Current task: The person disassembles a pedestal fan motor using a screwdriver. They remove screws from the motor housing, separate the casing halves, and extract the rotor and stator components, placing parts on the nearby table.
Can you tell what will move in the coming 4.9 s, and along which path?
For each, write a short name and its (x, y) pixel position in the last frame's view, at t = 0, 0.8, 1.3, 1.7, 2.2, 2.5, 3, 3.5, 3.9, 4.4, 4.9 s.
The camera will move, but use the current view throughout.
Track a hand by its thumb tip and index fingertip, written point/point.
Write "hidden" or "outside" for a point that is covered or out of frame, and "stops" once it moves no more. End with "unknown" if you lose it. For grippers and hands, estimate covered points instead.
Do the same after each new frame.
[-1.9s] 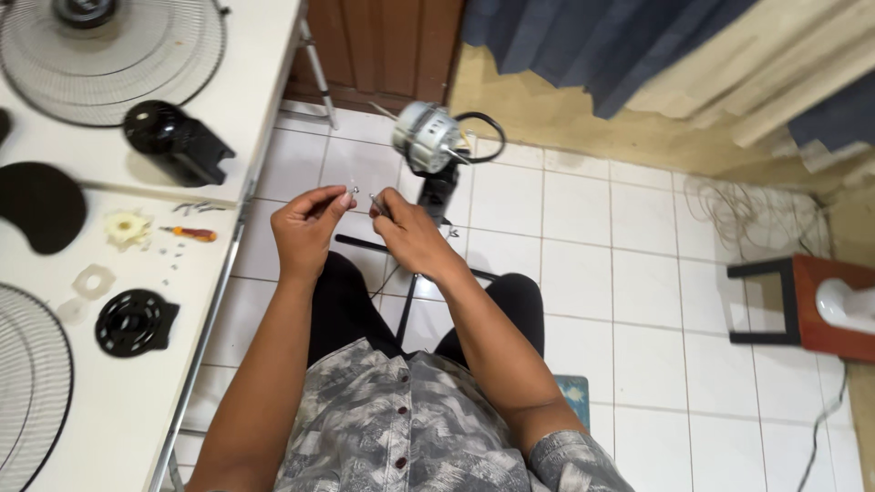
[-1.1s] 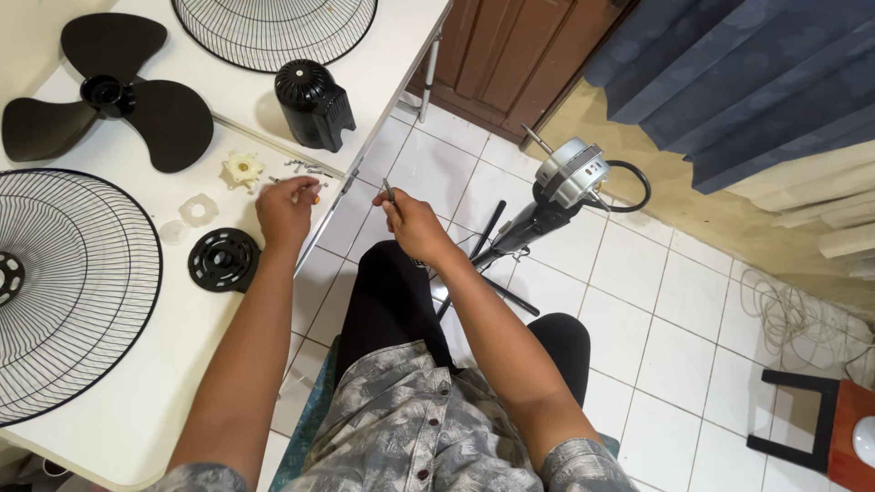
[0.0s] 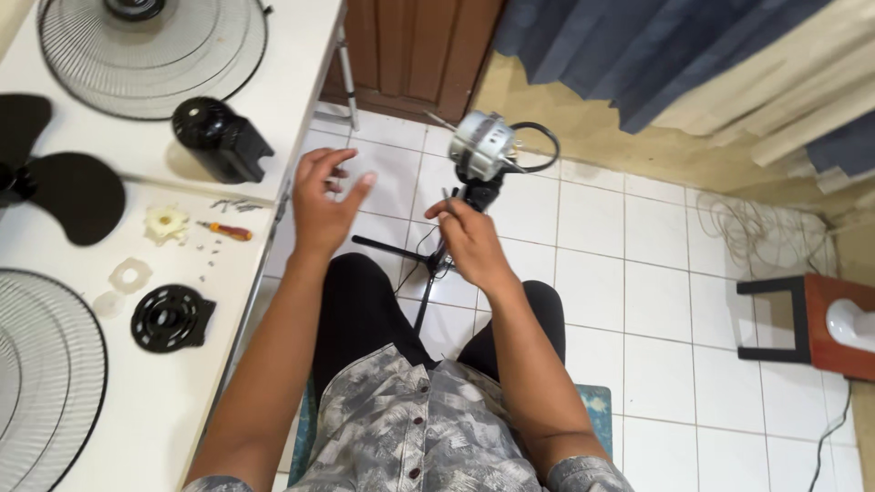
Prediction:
pedestal fan stand with motor: (476, 191) (475, 194) (475, 190) (469, 185) (454, 178) (453, 175) (451, 173) (472, 185) (478, 182) (489, 185) (493, 188)
silver motor end casing: (489, 146) (487, 144) (485, 141) (482, 136) (462, 126) (458, 122) (457, 120) (488, 135) (499, 133) (501, 138) (508, 141)
large red and black screwdriver: (450, 219) (509, 229) hidden hidden hidden (487, 229) hidden hidden hidden (510, 255) (541, 247)
left hand: (371, 180)/(355, 155) (494, 165)/(466, 108) (489, 165)/(464, 103) (482, 153)/(459, 97) (457, 137)/(445, 80) (452, 132)/(445, 78) (450, 133)/(441, 79) (482, 145)/(482, 95) (492, 138)/(495, 96) (492, 145)/(483, 98) (495, 146)/(498, 111)
right hand: (445, 215)/(430, 217) (479, 204)/(488, 176) (466, 197)/(479, 180) (457, 191)/(474, 185) (443, 182)/(466, 178) (455, 194)/(471, 168) (446, 199)/(451, 168) (457, 204)/(469, 182) (458, 203)/(482, 178) (515, 234)/(510, 222) (542, 223)/(535, 211)

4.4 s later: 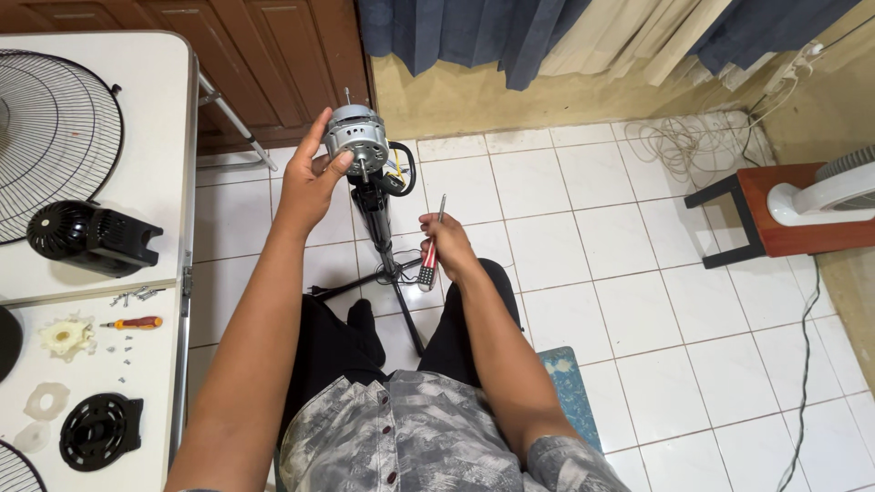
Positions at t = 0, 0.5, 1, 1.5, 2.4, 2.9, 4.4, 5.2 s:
pedestal fan stand with motor: (369, 195) (372, 197) (371, 195) (368, 202) (381, 218) (383, 222) (382, 230) (383, 229)
silver motor end casing: (360, 146) (367, 147) (365, 144) (356, 149) (369, 172) (371, 178) (370, 184) (370, 188)
large red and black screwdriver: (431, 251) (443, 239) (441, 176) (400, 241) (450, 216) (423, 154) (423, 180) (439, 198)
left hand: (351, 157)/(328, 112) (354, 157)/(345, 121) (365, 145)/(322, 100) (353, 146)/(336, 108) (369, 172)/(353, 136) (370, 179)/(356, 151) (343, 159)/(353, 149) (345, 176)/(330, 157)
right hand: (428, 230)/(422, 219) (435, 216)/(427, 206) (426, 148)/(416, 139) (360, 227)/(366, 205) (436, 198)/(432, 177) (387, 185)/(386, 145) (396, 195)/(401, 181) (399, 179)/(408, 178)

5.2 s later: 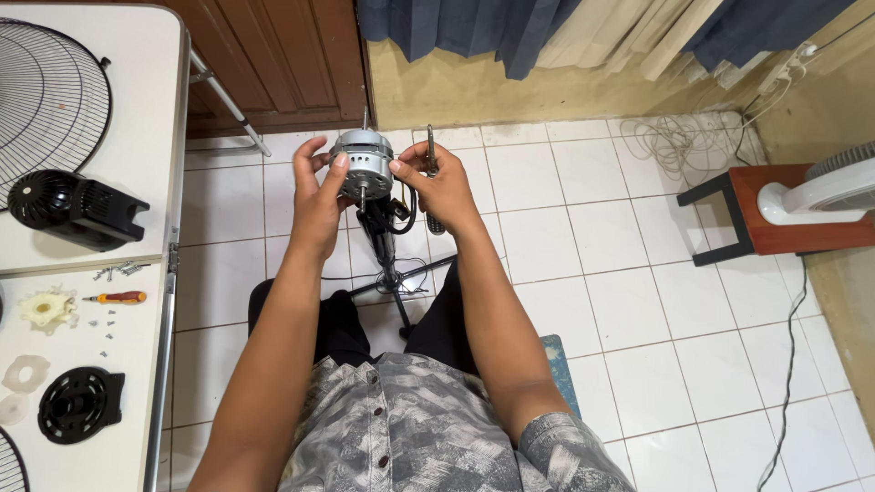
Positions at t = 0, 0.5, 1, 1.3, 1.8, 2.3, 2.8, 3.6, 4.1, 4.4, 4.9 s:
pedestal fan stand with motor: (376, 215) (378, 216) (377, 216) (378, 215) (374, 216) (372, 214) (362, 207) stops
silver motor end casing: (364, 172) (367, 172) (369, 173) (370, 172) (364, 169) (371, 166) (363, 148) (370, 148) (353, 155) (363, 151) (353, 162)
large red and black screwdriver: (433, 184) (432, 192) (429, 190) (429, 181) (428, 166) (410, 182) (404, 176) (390, 163) (406, 176) (425, 171) (419, 172)
left hand: (339, 159)/(324, 140) (347, 172)/(334, 163) (329, 153)/(332, 168) (336, 149)/(333, 169) (353, 139)/(357, 122) (353, 135)/(364, 141) (340, 113)/(351, 121) (340, 105)/(353, 115) (327, 102)/(342, 115) (331, 103)/(347, 119) (341, 128)/(341, 119)
right hand: (393, 164)/(403, 163) (398, 170)/(398, 170) (382, 192)/(397, 156) (384, 185)/(401, 157) (378, 179)/(394, 152) (376, 195)/(406, 161) (345, 180)/(389, 127) (347, 175)/(394, 133) (367, 188)/(381, 150) (387, 153)/(400, 130) (378, 168)/(387, 157)

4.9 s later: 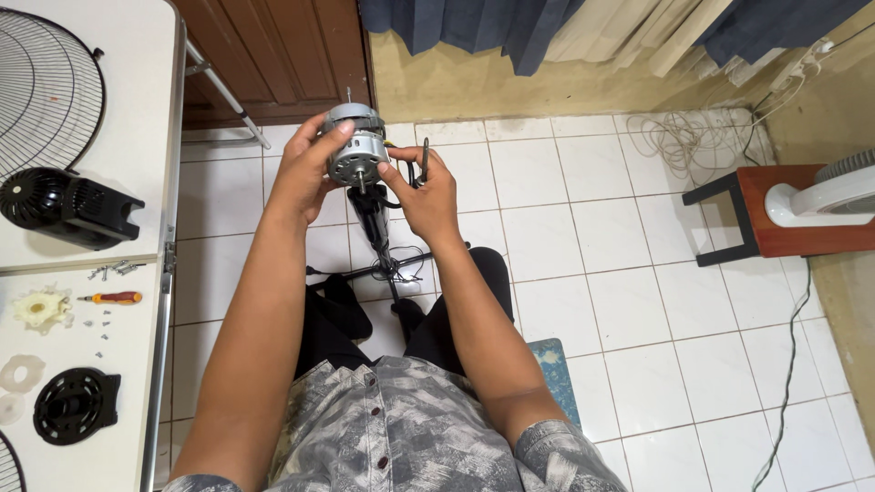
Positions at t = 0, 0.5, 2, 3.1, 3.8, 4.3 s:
silver motor end casing: (357, 160) (357, 166) (347, 186) (343, 221) (306, 209) (297, 211)
large red and black screwdriver: (424, 171) (425, 165) (425, 201) (436, 197) (423, 198) (422, 196)
left hand: (345, 126)/(345, 115) (346, 136)/(342, 115) (336, 159)/(326, 150) (341, 238)/(317, 165) (298, 226)/(270, 168) (289, 231)/(262, 173)
right hand: (382, 167)/(392, 155) (393, 136)/(385, 129) (393, 172)/(395, 150) (411, 165)/(411, 152) (388, 181)/(400, 166) (390, 181)/(400, 162)

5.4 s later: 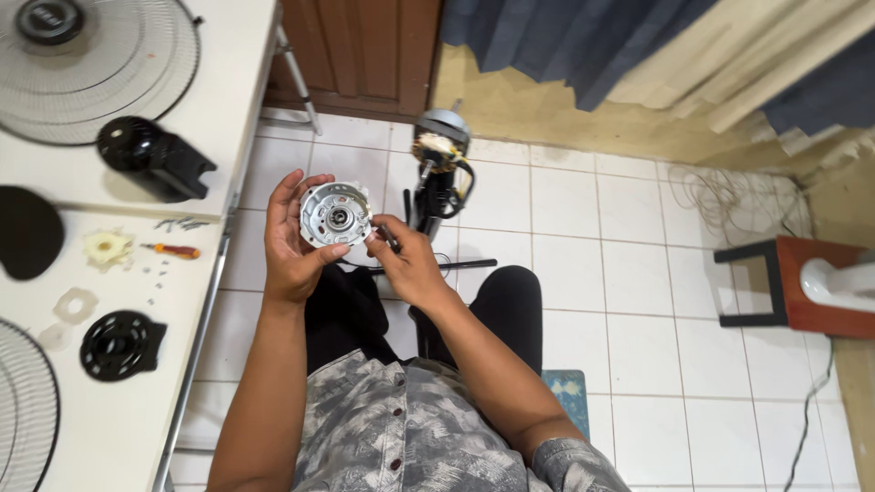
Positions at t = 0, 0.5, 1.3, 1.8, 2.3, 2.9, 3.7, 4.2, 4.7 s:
silver motor end casing: (336, 216) (289, 225) (199, 283) (198, 290) (172, 311) (182, 301) (162, 274) (182, 251) (180, 252)
large red and black screwdriver: (395, 246) (347, 246) (224, 253) (217, 255) (184, 276) (196, 271) (186, 242) (208, 222) (198, 223)
cream plastic gearbox: (107, 247) (107, 247) (107, 247) (107, 247) (107, 247) (107, 247) (107, 247) (120, 233) (108, 205)
left hand: (347, 249)/(302, 172) (304, 256)/(241, 197) (222, 300)/(151, 281) (216, 315)/(137, 296) (193, 347)/(123, 331) (206, 319)/(146, 301) (181, 292)/(121, 271) (142, 252)/(96, 218) (124, 217)/(84, 195)
right hand: (368, 237)/(366, 225) (322, 229)/(315, 223) (220, 267)/(220, 263) (217, 277)/(224, 266) (185, 298)/(192, 290) (199, 287)/(205, 276) (181, 266)/(192, 255) (199, 240)/(208, 233) (193, 243)/(202, 236)

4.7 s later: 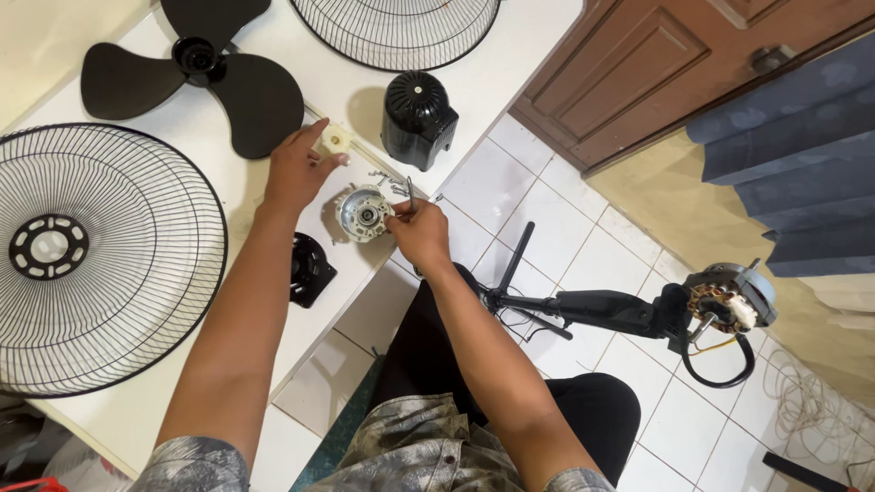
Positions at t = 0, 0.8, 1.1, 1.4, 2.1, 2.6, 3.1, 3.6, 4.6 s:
silver motor end casing: (365, 215) (311, 198) stops
large red and black screwdriver: (413, 213) (354, 189) (375, 206) (409, 204) (412, 173) (406, 154) (410, 151) (420, 160) (420, 160)
left hand: (345, 159)/(327, 120) (312, 204)/(300, 175) (368, 222)/(369, 205) (403, 205)/(407, 205) (364, 151)/(362, 143) (386, 150)/(381, 131) (397, 172)/(394, 150) (505, 234)/(509, 202) (728, 282)/(734, 257)
right hand: (388, 220)/(395, 216) (331, 207)/(359, 184) (367, 220)/(376, 196) (411, 228)/(421, 203) (427, 190)/(427, 175) (417, 172)/(423, 155) (422, 180)/(441, 150) (539, 259)/(571, 229) (717, 371)/(755, 361)

